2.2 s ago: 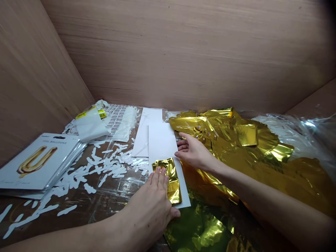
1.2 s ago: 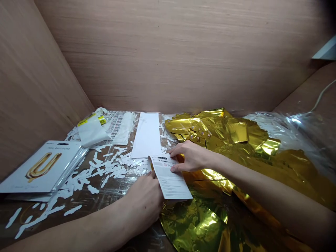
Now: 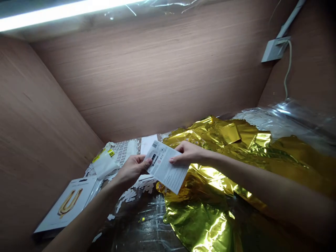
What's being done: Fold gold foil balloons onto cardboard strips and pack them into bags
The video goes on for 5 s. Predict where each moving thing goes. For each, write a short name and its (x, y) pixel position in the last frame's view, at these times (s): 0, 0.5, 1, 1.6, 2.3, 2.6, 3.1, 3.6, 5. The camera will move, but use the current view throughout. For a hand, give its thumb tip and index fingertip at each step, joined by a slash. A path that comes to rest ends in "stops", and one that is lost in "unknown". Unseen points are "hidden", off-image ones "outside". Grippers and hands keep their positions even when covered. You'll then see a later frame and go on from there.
white printed cardboard card: (167, 167) (174, 159) (174, 167) (179, 164) (239, 75) (229, 82) (208, 101) (207, 104) (189, 122)
left hand: (155, 160)/(157, 165) (154, 156)/(157, 157) (156, 165)/(161, 160) (160, 165)/(162, 164) (167, 144)/(164, 147) (169, 133)/(163, 137) (164, 131)/(160, 131) unknown
right hand: (169, 163)/(171, 163) (180, 155)/(187, 162) (179, 161)/(185, 166) (183, 158)/(187, 161) (246, 78)/(247, 89) (239, 82)/(236, 93) (215, 103)/(215, 109) (214, 104)/(213, 110) (198, 123)/(191, 126)

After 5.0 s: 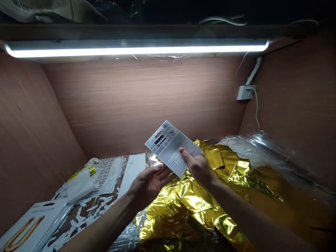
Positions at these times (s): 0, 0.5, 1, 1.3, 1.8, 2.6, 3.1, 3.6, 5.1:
white printed cardboard card: (173, 148) (184, 170) (178, 168) (178, 161) (178, 156) (163, 156) (156, 159) (155, 162) (149, 157)
clear plastic bag: (156, 162) (138, 145) (143, 142) (141, 145) (140, 147) (133, 150) (152, 155) (155, 162) (151, 158)
left hand: (164, 166)/(169, 162) (145, 152)/(145, 148) (146, 153)/(149, 149) (149, 154)/(154, 152) (147, 154)/(152, 151) (148, 155)/(148, 152) (155, 161)/(154, 159) (162, 167)/(158, 158) (154, 159)/(156, 157)
right hand: (180, 150)/(175, 152) (187, 161)/(186, 161) (183, 162)/(183, 164) (183, 157)/(184, 159) (185, 152)/(189, 158) (176, 157)/(180, 166) (171, 164)/(174, 171) (174, 172)/(173, 171) unknown

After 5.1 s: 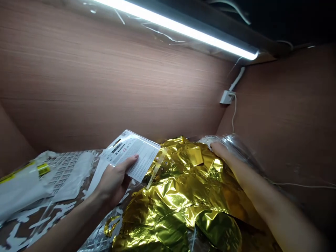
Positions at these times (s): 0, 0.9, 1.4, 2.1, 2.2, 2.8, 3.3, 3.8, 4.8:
white printed cardboard card: (130, 155) (136, 159) (137, 159) (131, 159) (129, 156) (135, 160) (142, 163) (132, 152) (137, 153)
clear plastic bag: (132, 156) (138, 161) (139, 161) (134, 160) (131, 158) (137, 162) (143, 165) (132, 152) (137, 153)
thin white straw: hidden (169, 149) (170, 148) (174, 144) (173, 141) (178, 147) hidden hidden hidden
left hand: (137, 157)/(138, 155) (137, 158)/(141, 155) (137, 160)/(141, 157) (134, 158)/(137, 155) (131, 158)/(133, 153) (145, 169)/(134, 152) (150, 170)/(139, 150) (143, 166)/(148, 171) (140, 164)/(152, 168)

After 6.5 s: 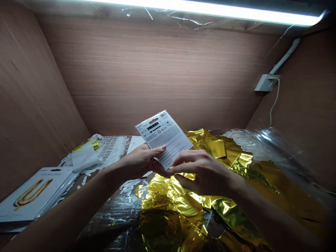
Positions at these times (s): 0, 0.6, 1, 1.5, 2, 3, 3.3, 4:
white printed cardboard card: (164, 139) (164, 140) (168, 143) (166, 144) (166, 146) (161, 147) (162, 151) (165, 172)
clear plastic bag: (164, 139) (164, 140) (168, 143) (166, 144) (166, 146) (161, 147) (162, 151) (165, 172)
left hand: (167, 148)/(173, 150) (166, 149)/(172, 155) (170, 153)/(171, 162) (169, 154)/(172, 158) (168, 155)/(170, 161) (162, 151)/(169, 157) (158, 148)/(165, 153) (163, 178)/(169, 182)
right hand: (179, 176)/(170, 176) (177, 178)/(173, 178) (177, 177)/(176, 182) (175, 180)/(172, 184) (174, 179)/(172, 183) (174, 171)/(170, 173) (174, 173)/(175, 179) (192, 206)/(184, 197)

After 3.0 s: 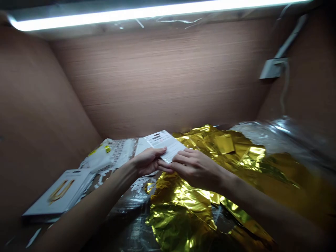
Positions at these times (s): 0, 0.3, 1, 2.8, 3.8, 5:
white printed cardboard card: (165, 146) (166, 149) (170, 168) (141, 190) (58, 195) (62, 191)
clear plastic bag: (165, 146) (166, 149) (170, 168) (141, 190) (58, 195) (62, 191)
stack of packaged U balloons: (60, 193) (60, 193) (60, 193) (60, 193) (60, 193) (76, 197)
left hand: (167, 149)/(174, 155) (163, 146)/(169, 151) (168, 174)/(175, 178) (126, 213)/(138, 194) (45, 214)/(56, 191) (50, 210)/(62, 191)
right hand: (177, 167)/(175, 169) (178, 168)/(179, 175) (197, 199)/(188, 191) (148, 190)/(154, 184) (74, 199)/(69, 199) (75, 208)/(75, 209)

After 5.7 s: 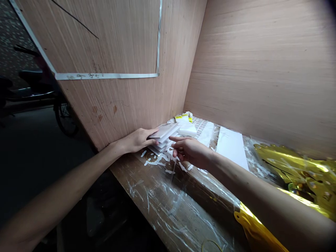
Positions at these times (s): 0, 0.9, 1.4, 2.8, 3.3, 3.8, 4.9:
white printed cardboard card: (163, 131) (164, 132) (165, 131) (187, 134) (192, 133) stops
clear plastic bag: (163, 131) (164, 132) (165, 131) (187, 134) (192, 133) stops
stack of packaged U balloons: (164, 139) (165, 139) (167, 138) (193, 143) (202, 145) stops
left hand: (159, 143)/(161, 130) (156, 141)/(161, 130) (156, 140)/(161, 129) (181, 140)/(166, 131) unknown
right hand: (173, 146)/(169, 138) (172, 151)/(168, 145) (173, 149)/(169, 140) outside unknown

